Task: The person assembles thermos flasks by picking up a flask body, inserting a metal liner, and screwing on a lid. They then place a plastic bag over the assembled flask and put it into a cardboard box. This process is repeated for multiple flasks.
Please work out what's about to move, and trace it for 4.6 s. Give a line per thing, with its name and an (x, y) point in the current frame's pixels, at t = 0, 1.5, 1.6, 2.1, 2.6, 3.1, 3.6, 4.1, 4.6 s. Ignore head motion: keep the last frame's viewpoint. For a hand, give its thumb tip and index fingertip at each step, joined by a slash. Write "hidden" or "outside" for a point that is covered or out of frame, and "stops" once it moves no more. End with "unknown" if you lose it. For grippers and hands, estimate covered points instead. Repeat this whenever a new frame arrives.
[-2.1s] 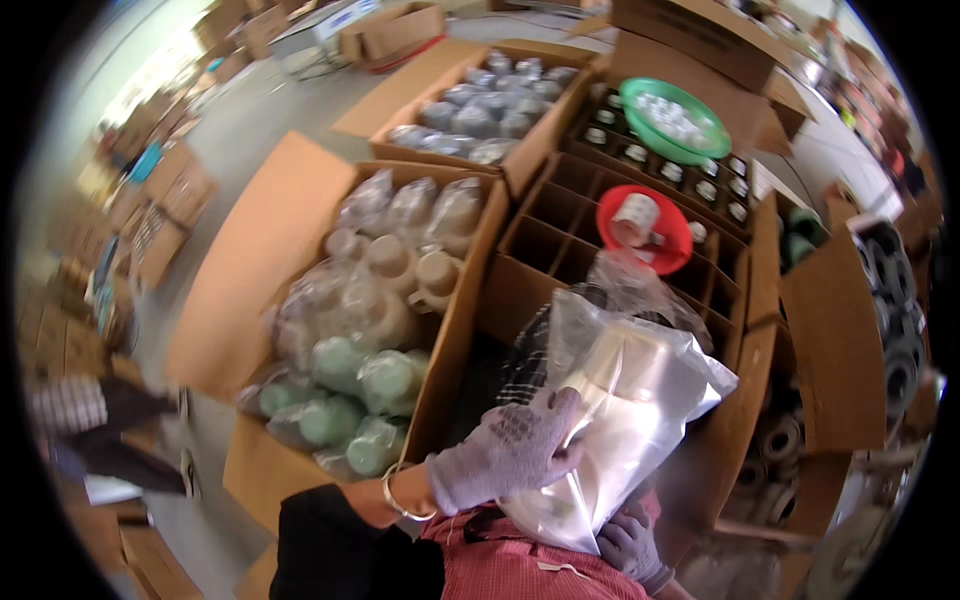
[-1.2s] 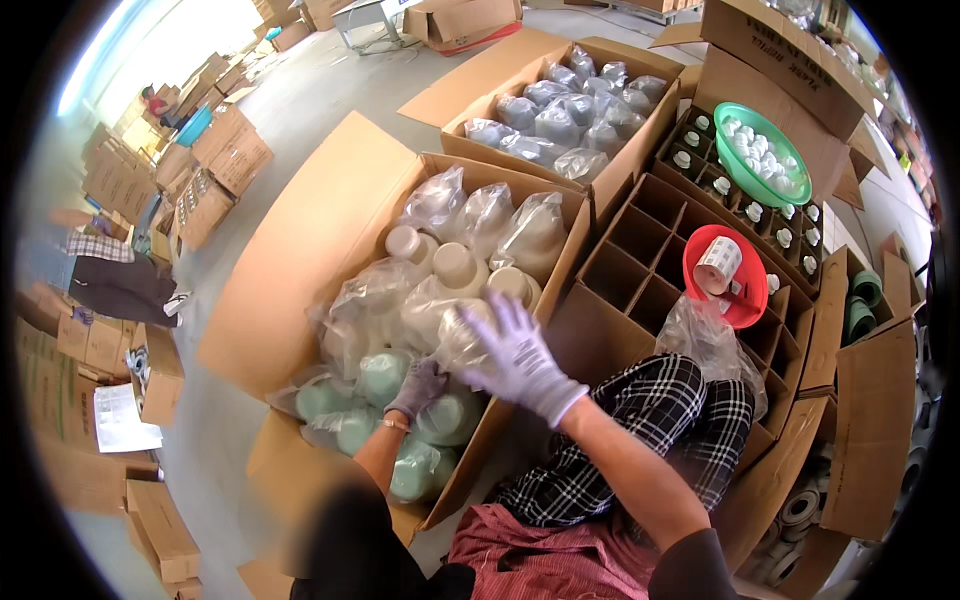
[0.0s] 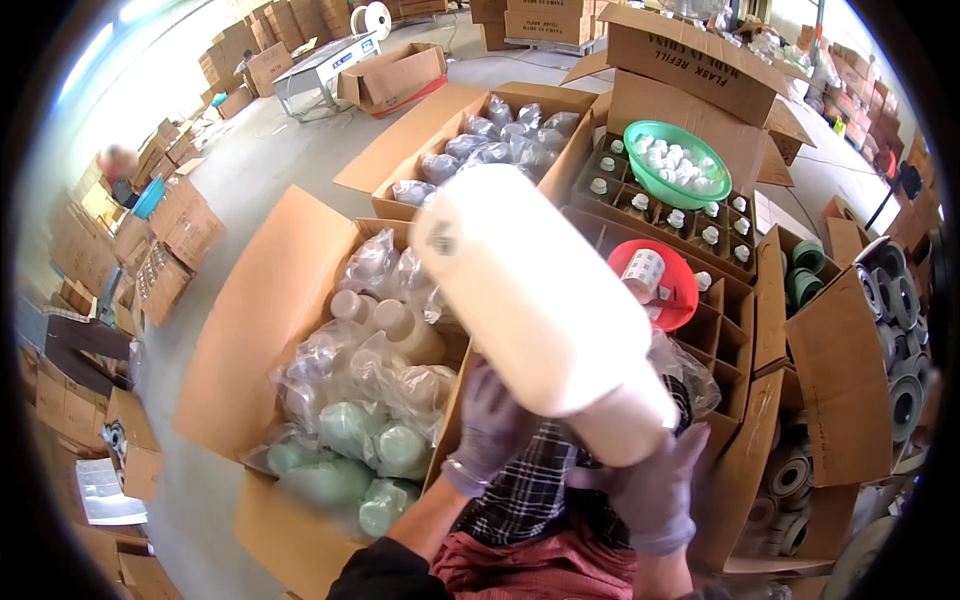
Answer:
cream flask body with handle: (525, 292) (662, 431) (660, 433) (635, 470) (627, 501) (522, 523) (514, 494) (557, 444) (592, 461)
beige cup lid: (622, 415) (668, 307) stops
shiny silver flask liner: (702, 280) (695, 307) (696, 307) (746, 278) (690, 331) (622, 424) (559, 490) (636, 446) (602, 420)
left hand: (535, 397)/(531, 375) (629, 379)/(642, 417) (627, 376)/(639, 416) (655, 335)/(648, 306) (662, 295)/(637, 228) (435, 470)/(457, 438) (446, 463)/(458, 431) (513, 472)/(497, 415) (610, 470)/(637, 391)
right hand: (674, 423)/(627, 377) (685, 290)/(689, 279) (688, 292)/(693, 278) (792, 310)/(800, 296) (690, 440)/(703, 398) outside/(611, 561) (601, 568)/(626, 459) (638, 520)/(714, 395) (582, 535)/(611, 509)

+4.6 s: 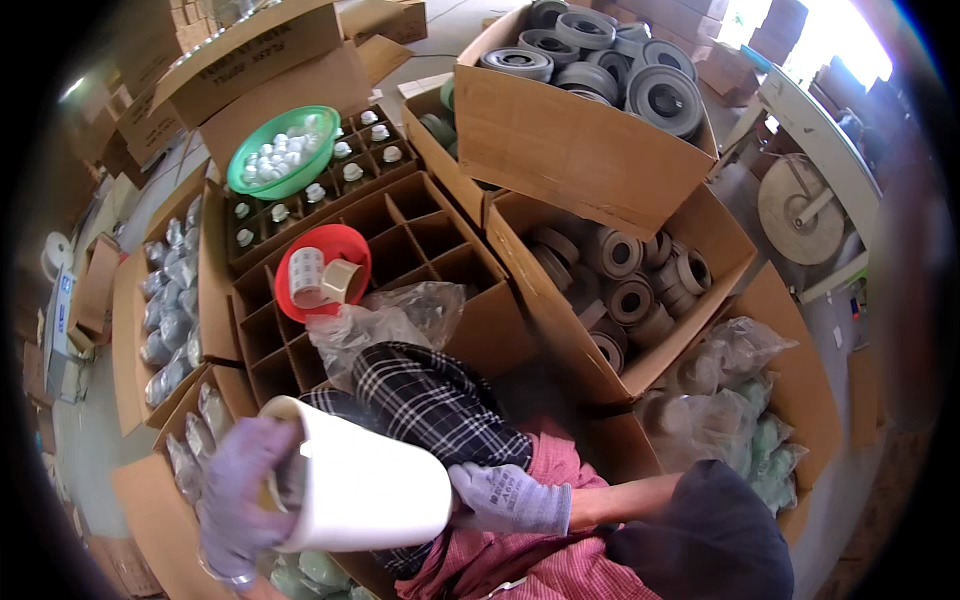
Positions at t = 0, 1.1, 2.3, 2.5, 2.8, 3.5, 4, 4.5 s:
cream flask body with handle: (360, 483) (419, 494) (419, 494) (419, 494) (419, 494) (424, 506) (405, 510) (428, 504)
shiny silver flask liner: (290, 477) (384, 469) (384, 469) (384, 469) (384, 469) hidden hidden hidden
beige screw-on flask base: hidden hidden (280, 324) (268, 353) (288, 338) (377, 461) (357, 456) (373, 459)
left hand: (329, 507)/(295, 427) (385, 403)/(366, 364) (309, 375)/(276, 339) (269, 387)/(257, 347) (344, 421)/(270, 340) (404, 525)/(372, 452) (287, 451)/(346, 439) (359, 488)/(355, 457)
right hand: (451, 518)/(451, 477) (604, 304)/(602, 286) (323, 341)/(312, 301) (319, 353)/(273, 308) (310, 382)/(275, 308) (372, 422)/(354, 421) (335, 413)/(303, 394) (334, 426)/(306, 395)

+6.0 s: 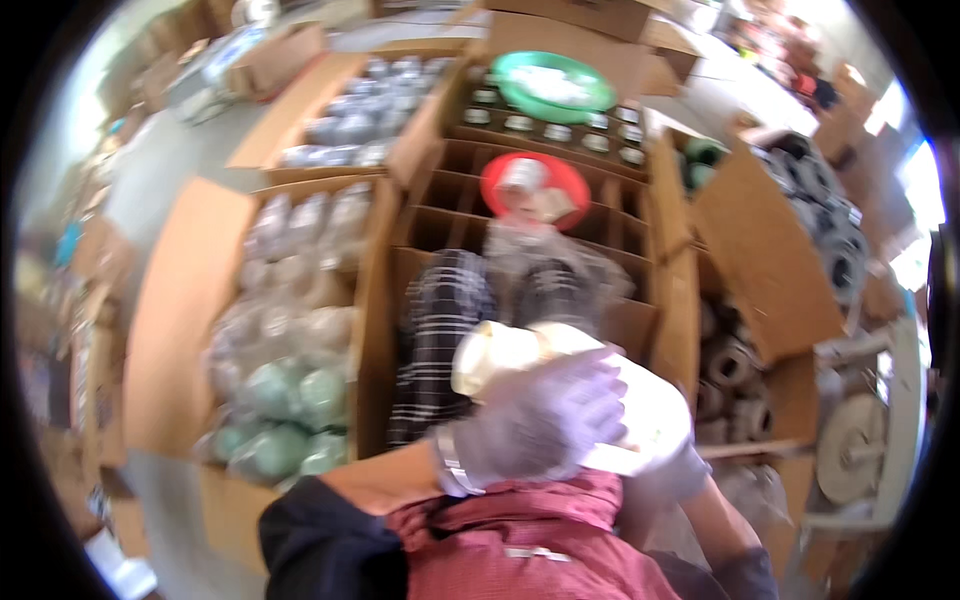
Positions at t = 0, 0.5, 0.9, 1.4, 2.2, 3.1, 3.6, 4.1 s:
cream flask body with handle: (585, 397) (577, 414) (568, 408) (553, 359) (396, 187) (374, 187) (403, 376) (417, 348)
beige cup lid: (552, 206) (552, 206) (552, 206) (552, 206) (547, 201) (451, 308) hidden hidden
beige screw-on flask base: hidden (673, 436) (668, 425) (647, 358) (347, 142) (330, 78) (432, 332) (462, 316)
small red tool: hidden hidden hidden hidden hidden (540, 172) (536, 220) (568, 271)
left hand: (595, 425)/(606, 401) (571, 430)/(576, 407) (558, 406)/(570, 397) (492, 338)/(493, 336) (401, 223)/(404, 207) (359, 264)/(364, 251) (333, 340)/(350, 346) (386, 318)/(394, 311)
right hand: (655, 396)/(620, 384) (677, 377)/(644, 369) (676, 367)/(634, 369) (659, 320)/(626, 299) (525, 218)/(565, 189) (493, 290)/(492, 251) (540, 233)/(547, 211) (534, 278)/(526, 264)

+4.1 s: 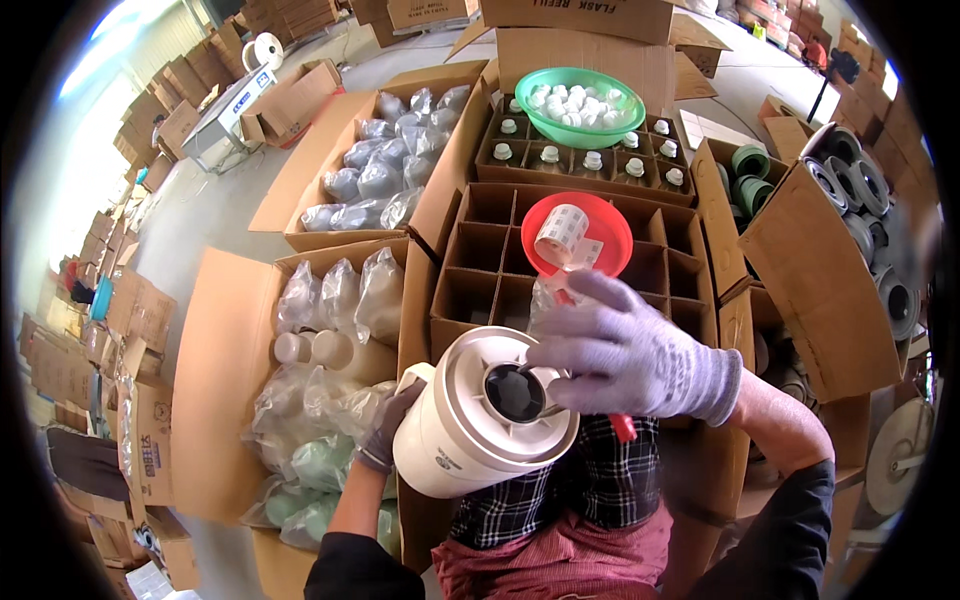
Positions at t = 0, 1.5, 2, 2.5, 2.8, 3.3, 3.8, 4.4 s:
cream flask body with handle: (465, 427) (566, 499) (566, 499) (566, 499) (566, 499) (566, 499) (585, 498) (578, 510)
beige cup lid: hidden (571, 408) (571, 408) (571, 408) (571, 408) (571, 408) (588, 425) (576, 435)
small red tool: (618, 421) (590, 245) stops
clear plastic bag: (379, 292) (379, 292) (379, 292) (375, 269) (445, 270) (539, 235) (563, 421) (576, 475)
left hand: (428, 405)/(436, 395) (510, 475)/(534, 445) (448, 332)/(450, 320) (354, 272)/(369, 263) (407, 190)/(467, 185) (540, 290)/(539, 258) (556, 548)/(578, 504) (502, 557)/(507, 539)
right hand: (582, 393)/(572, 383) (638, 271)/(643, 262) (634, 370)/(636, 336) (630, 347)/(622, 323) (481, 231)/(476, 235) (590, 270)/(600, 209) (648, 429)/(655, 411) (619, 571)/(614, 561)

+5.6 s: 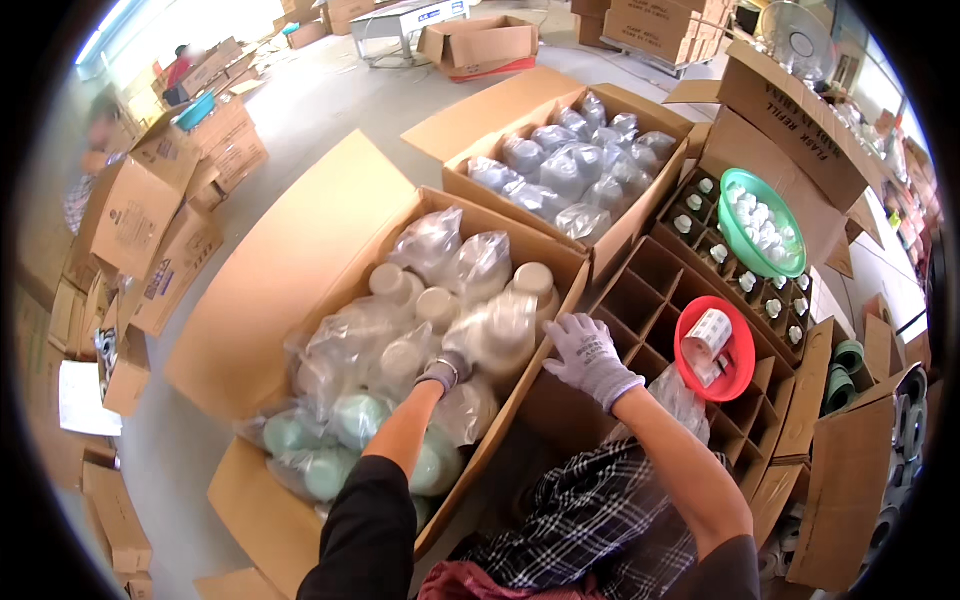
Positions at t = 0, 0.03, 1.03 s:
cream flask body with handle: (492, 342) (484, 352) (443, 364)
clear plastic bag: (494, 333) (486, 345) (444, 360)
left hand: (465, 367)/(467, 354) (456, 374)/(460, 361) (568, 283)/(563, 278)
right hand: (548, 362)/(550, 327) (545, 355)/(548, 322) (574, 306)/(579, 277)

